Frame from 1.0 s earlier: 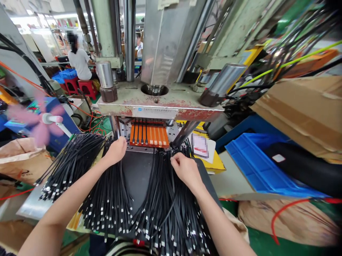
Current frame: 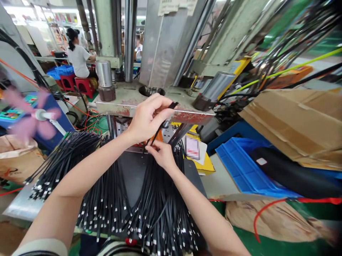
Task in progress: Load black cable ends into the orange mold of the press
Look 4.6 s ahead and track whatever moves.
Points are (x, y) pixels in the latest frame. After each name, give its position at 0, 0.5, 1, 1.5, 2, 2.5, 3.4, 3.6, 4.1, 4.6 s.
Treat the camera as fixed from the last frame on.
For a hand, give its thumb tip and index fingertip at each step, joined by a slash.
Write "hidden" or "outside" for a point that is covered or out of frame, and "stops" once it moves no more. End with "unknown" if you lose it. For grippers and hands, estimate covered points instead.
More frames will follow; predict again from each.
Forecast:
pair of flat black cables: (158, 132) (155, 130) (151, 136) (151, 131) stops
pair of flat black cables: hidden hidden hidden hidden hidden hidden hidden hidden (156, 146) (166, 136)
left hand: (177, 108)/(172, 112) (144, 152)/(152, 145) (153, 127)/(152, 125) (121, 140)/(119, 137) (143, 149)/(145, 142) (148, 147)/(151, 137) (105, 147)/(101, 148) (113, 142)/(109, 145) (161, 145)/(163, 147) (172, 132)/(177, 132)
right hand: (147, 146)/(148, 149) (149, 131)/(148, 132) (150, 134)/(151, 135) (173, 158)/(179, 163) (150, 147)/(148, 139) (158, 142)/(149, 137) (177, 167)/(181, 173) (176, 162)/(177, 166) (155, 158)/(152, 162) (157, 145)/(160, 150)

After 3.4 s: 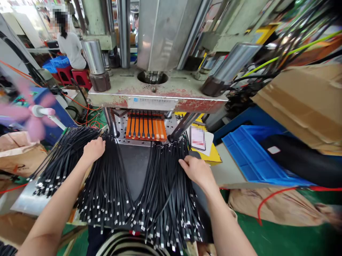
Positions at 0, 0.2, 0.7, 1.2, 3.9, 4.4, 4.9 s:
pair of flat black cables: hidden hidden (158, 141) (169, 128) (162, 123) stops
left hand: (105, 142)/(100, 144) (112, 137)/(108, 140) (161, 140)/(164, 141) (174, 124)/(180, 123) (84, 232)/(79, 228) (75, 238)/(75, 231) (93, 172)/(87, 156)
right hand: (180, 159)/(185, 164) (179, 154)/(180, 158) (156, 153)/(152, 157) (158, 137)/(162, 143) unknown

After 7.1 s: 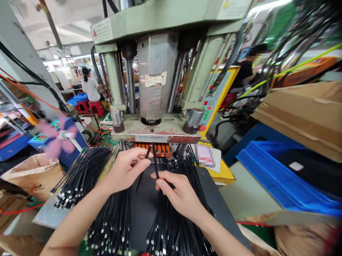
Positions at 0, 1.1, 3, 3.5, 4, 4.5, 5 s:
pair of flat black cables: (151, 162) (129, 179) (139, 194) stops
bundle of black cables: hidden hidden hidden hidden (154, 151) (174, 167) (118, 182)
left hand: (148, 161)/(148, 162) (115, 161)/(107, 155) unknown
right hand: (157, 179)/(151, 180) (163, 160)/(161, 160) unknown

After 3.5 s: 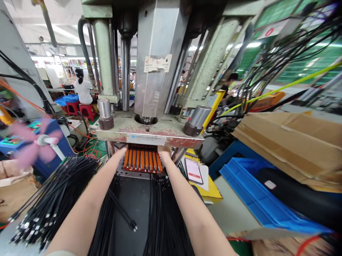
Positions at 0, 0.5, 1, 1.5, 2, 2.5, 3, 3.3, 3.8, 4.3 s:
pair of flat black cables: (121, 209) (121, 209) (121, 209) (121, 209) (117, 204) (134, 151) (133, 159) (133, 156) (131, 162) (131, 157)
bundle of black cables: hidden (145, 157) (169, 177) (94, 197) (66, 186) hidden hidden hidden hidden hidden
right hand: (159, 144)/(158, 142) (153, 146)/(153, 148) (170, 176)/(168, 174) (242, 254)/outside (120, 210)/(121, 214) (133, 150)/(135, 154) (134, 154)/(132, 155) (139, 150)/(137, 147) (140, 160)/(142, 160) (166, 187)/(168, 191)

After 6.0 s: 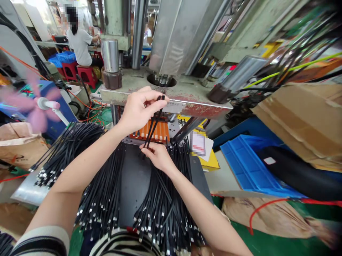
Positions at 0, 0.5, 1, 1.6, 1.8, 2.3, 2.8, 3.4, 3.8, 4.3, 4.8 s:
pair of flat black cables: (153, 127) (148, 124) (145, 129) (147, 124) stops
pair of flat black cables: hidden hidden hidden hidden hidden (161, 146) (173, 134) (163, 126) (160, 125) (155, 128) (157, 126)
left hand: (169, 100)/(166, 104) (141, 141)/(148, 136) (149, 119)/(150, 116) (127, 149)/(122, 146) (122, 142)/(121, 144) (148, 142)/(145, 143) (177, 119)/(173, 123) (151, 137)/(154, 139) (158, 136)/(159, 128) (149, 117)/(150, 116) (131, 145)/(129, 146)
right hand: (142, 148)/(139, 148) (144, 120)/(143, 123) (148, 128)/(145, 129) (165, 156)/(168, 158) (167, 154)/(173, 158) (166, 153)/(164, 154) (154, 150)/(156, 155) (155, 120)/(154, 122) (159, 121)/(157, 118) (156, 132)/(157, 133) (154, 164)/(157, 168)

